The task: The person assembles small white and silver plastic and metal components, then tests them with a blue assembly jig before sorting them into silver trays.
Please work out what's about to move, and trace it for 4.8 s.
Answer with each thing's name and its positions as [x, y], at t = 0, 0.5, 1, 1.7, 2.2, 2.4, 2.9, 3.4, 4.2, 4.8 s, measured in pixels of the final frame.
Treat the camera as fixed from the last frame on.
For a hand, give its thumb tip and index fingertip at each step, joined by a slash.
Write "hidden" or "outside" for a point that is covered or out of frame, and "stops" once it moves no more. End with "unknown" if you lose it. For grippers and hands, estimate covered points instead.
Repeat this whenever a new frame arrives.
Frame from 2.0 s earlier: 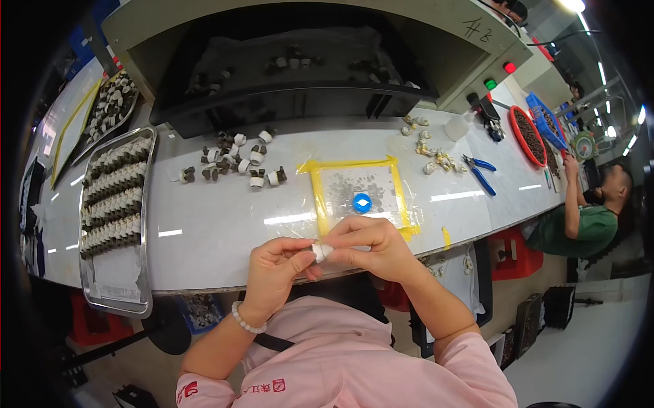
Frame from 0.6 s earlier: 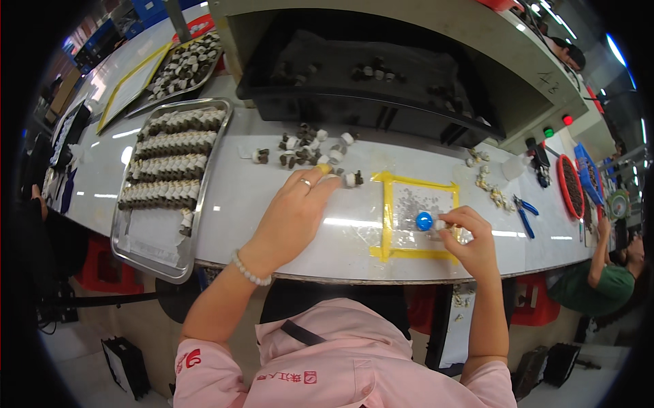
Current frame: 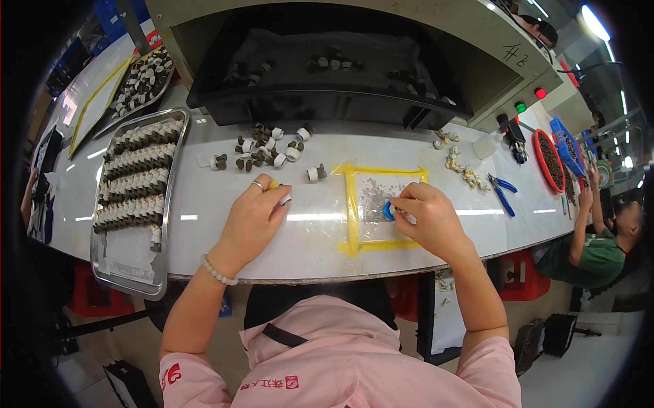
white base with dark legs: [283, 199] [298, 220] [343, 258] [339, 251] [339, 253] [339, 256] [340, 259] [343, 249] [121, 253] [148, 243]
white and gold top piece: [395, 209] [405, 206] [381, 239] [372, 247] [357, 251] [353, 253] [349, 257] [355, 250] [123, 244] [149, 232]
white and gold top piece: hidden hidden hidden hidden hidden hidden hidden hidden [467, 169] [438, 213]
left hand: [284, 209]/[286, 191] [297, 234]/[299, 213] [346, 272]/[350, 253] [342, 255]/[351, 237] [335, 248]/[335, 243] [336, 251]/[332, 248] [335, 248]/[333, 248] [338, 258]/[341, 241] [129, 253]/[121, 247] [154, 238]/[137, 223]
right hand: [401, 216]/[396, 205] [408, 215]/[405, 198] [387, 248]/[380, 227] [380, 258]/[370, 238] [363, 261]/[354, 240] [360, 262]/[352, 242] [354, 266]/[346, 247] [359, 260]/[352, 242] [456, 167]/[460, 155] [431, 218]/[433, 200]

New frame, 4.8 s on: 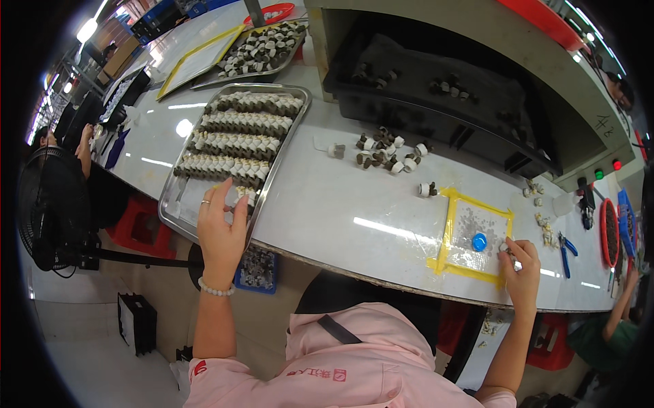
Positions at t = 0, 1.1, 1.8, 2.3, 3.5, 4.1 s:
white base with dark legs: hidden [421, 258] [440, 261] [437, 266] [198, 206] [232, 204]
white and gold top piece: [511, 255] [480, 242] [476, 254] [450, 265] [203, 198] [235, 193]
white and gold top piece: hidden hidden hidden hidden [544, 225] [512, 260]
left hand: [244, 201]/[230, 181] [408, 261]/[420, 246] [429, 258]/[438, 251] [427, 264]/[437, 256] [203, 209]/[198, 200] [248, 201]/[236, 185]
right hand: [504, 258]/[510, 242] [484, 248]/[481, 240] [475, 263]/[476, 245] [453, 275]/[453, 255] [537, 248]/[543, 232] [507, 261]/[513, 243]

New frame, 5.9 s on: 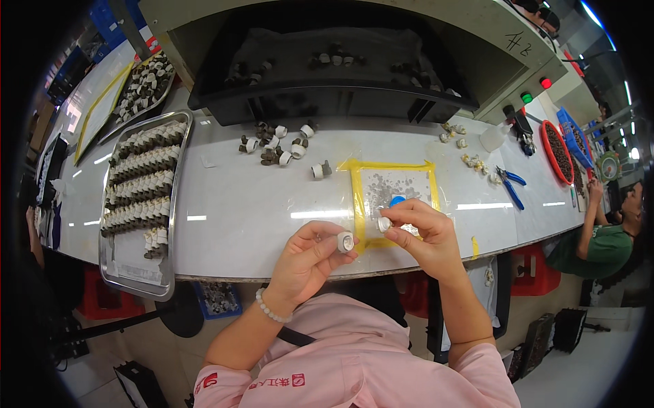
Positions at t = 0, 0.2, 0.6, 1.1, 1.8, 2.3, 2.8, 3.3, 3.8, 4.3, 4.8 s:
white base with dark legs: [344, 242] [345, 238] [342, 233] [343, 234] [342, 241] [345, 243] [355, 238] [346, 230] [344, 229] [345, 233] [282, 238]
white and gold top piece: [385, 224] [388, 222] [386, 226] [374, 230] [360, 238] [354, 239] [364, 235] [361, 231] [359, 230] [361, 234] [296, 228]
left hand: [329, 240]/[337, 227] [334, 242]/[338, 224] [341, 249]/[343, 226] [336, 237]/[345, 218] [329, 228]/[346, 231] [333, 234]/[349, 232] [344, 237]/[355, 223] [326, 218]/[347, 224] [325, 212]/[348, 228] [329, 221]/[350, 230] [265, 241]/[270, 224]
right hand: [390, 233]/[386, 213] [390, 233]/[385, 213] [388, 236]/[384, 215] [378, 242]/[374, 220] [367, 248]/[359, 227] [360, 253]/[354, 233] [369, 244]/[363, 225] [361, 246]/[355, 219] [356, 249]/[359, 217] [364, 251]/[366, 219] [490, 179]/[494, 167]

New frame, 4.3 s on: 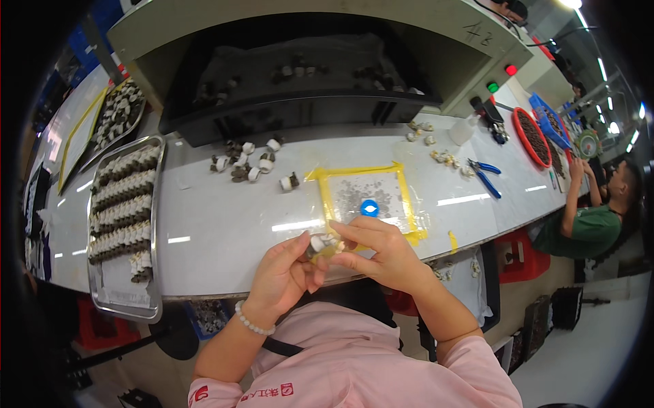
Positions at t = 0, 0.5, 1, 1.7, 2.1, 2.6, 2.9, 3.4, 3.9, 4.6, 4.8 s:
white base with dark legs: [317, 244] [256, 254] [122, 280] [128, 275] stops
white and gold top piece: [333, 243] [269, 243] [123, 269] [127, 264] stops
white base with dark legs: [289, 183] [289, 183] [289, 183] [289, 183] [290, 188] [305, 238] [312, 245] [320, 249] [321, 247] [229, 259] [124, 265]
white and gold top piece: hidden [464, 168] [438, 180] [396, 210] [375, 205] [372, 207] [361, 222] [331, 245] [329, 243] [241, 247] [125, 253]
left hand: [300, 234]/[322, 240] [241, 259]/[244, 242] [126, 288]/[119, 279] [252, 216]/[240, 190] [292, 196]/[291, 186] [288, 240]/[295, 223] [297, 248]/[302, 229] [308, 252]/[310, 238] [311, 252]/[313, 239] [225, 271]/[211, 253] [131, 275]/[119, 265]
right hand: [338, 260]/[336, 228] [464, 174]/[466, 161] [432, 188]/[434, 172] [399, 217]/[398, 200] [378, 212]/[374, 200] [377, 214]/[372, 201] [364, 234]/[361, 214] [341, 255]/[332, 235] [336, 253]/[329, 234] [442, 163]/[436, 145] [439, 164]/[434, 147]

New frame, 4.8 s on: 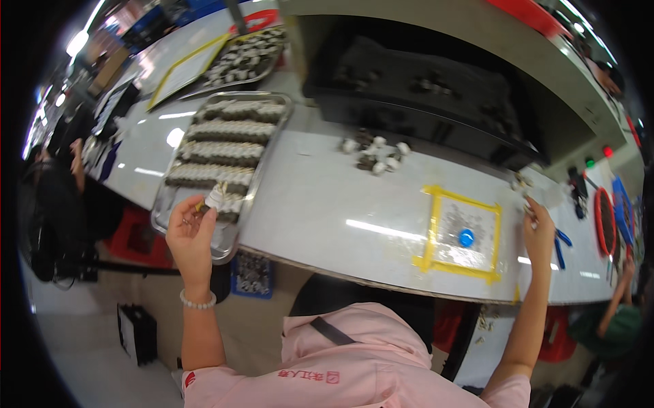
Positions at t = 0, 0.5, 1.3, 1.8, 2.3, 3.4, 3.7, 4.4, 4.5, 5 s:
white base with dark legs: [211, 202] [193, 211] [202, 209] stops
white and gold top piece: [218, 191] [198, 204] [205, 199] stops
white base with dark legs: hidden hidden hidden [372, 170] [388, 220] [422, 260] [422, 260] [302, 217] [248, 202] [192, 207]
white and gold top piece: [529, 211] [498, 245] [491, 255] [473, 242] [469, 238] [432, 260] [431, 260] [319, 211] [259, 192] [197, 200]
white and gold top piece: hidden hidden hidden hidden hidden hidden hidden [538, 210] [539, 214] [502, 239]
left hand: [213, 214]/[203, 199] [194, 216]/[188, 208] [256, 208]/[250, 182] [371, 177]/[373, 162] [389, 222]/[399, 216] [415, 258]/[421, 251] [414, 257]/[420, 251] [298, 227]/[299, 208] [243, 214]/[240, 195] [192, 214]/[188, 204]
right hand: [527, 218]/[526, 200] [493, 250]/[498, 235] [485, 259]/[491, 248] [473, 249]/[476, 237] [468, 245]/[469, 236] [434, 271]/[434, 253] [434, 269]/[434, 253] [535, 214]/[543, 204] [536, 217]/[540, 207] [503, 245]/[502, 234]

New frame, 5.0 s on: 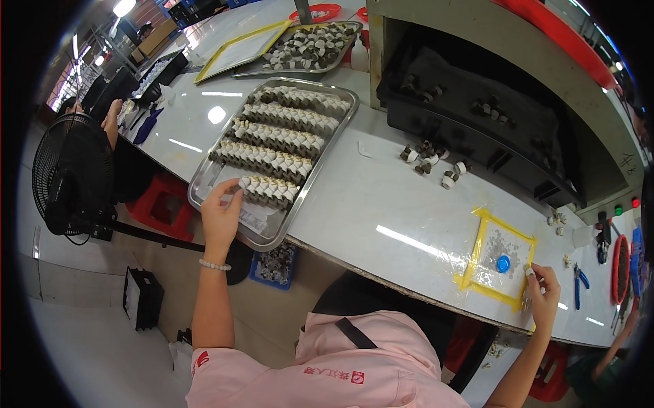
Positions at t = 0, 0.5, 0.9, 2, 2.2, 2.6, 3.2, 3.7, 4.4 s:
white base with dark legs: hidden [430, 169] [427, 169] [477, 274] [475, 275] [474, 279] [425, 241] [218, 193] [246, 182]
white and gold top piece: [532, 273] [526, 277] [519, 268] [505, 277] [498, 276] [489, 278] [441, 239] [226, 182] [251, 174]
white and gold top piece: [567, 259] [567, 259] [567, 259] [567, 259] [567, 259] [567, 259] [570, 264] [536, 279] [531, 272]
left hand: [238, 193]/[235, 182] [349, 193]/[345, 167] [423, 182]/[426, 165] [458, 271]/[469, 262] [458, 273]/[469, 265] [457, 275]/[467, 268] [403, 243]/[407, 228] [224, 192]/[220, 182] [267, 174]/[259, 161]
right hand: [532, 279]/[533, 268] [520, 286]/[526, 272] [505, 277]/[509, 266] [488, 289]/[493, 270] [481, 289]/[486, 270] [477, 289]/[480, 273] [562, 265]/[570, 253] [532, 281]/[538, 273] [530, 281]/[532, 267]

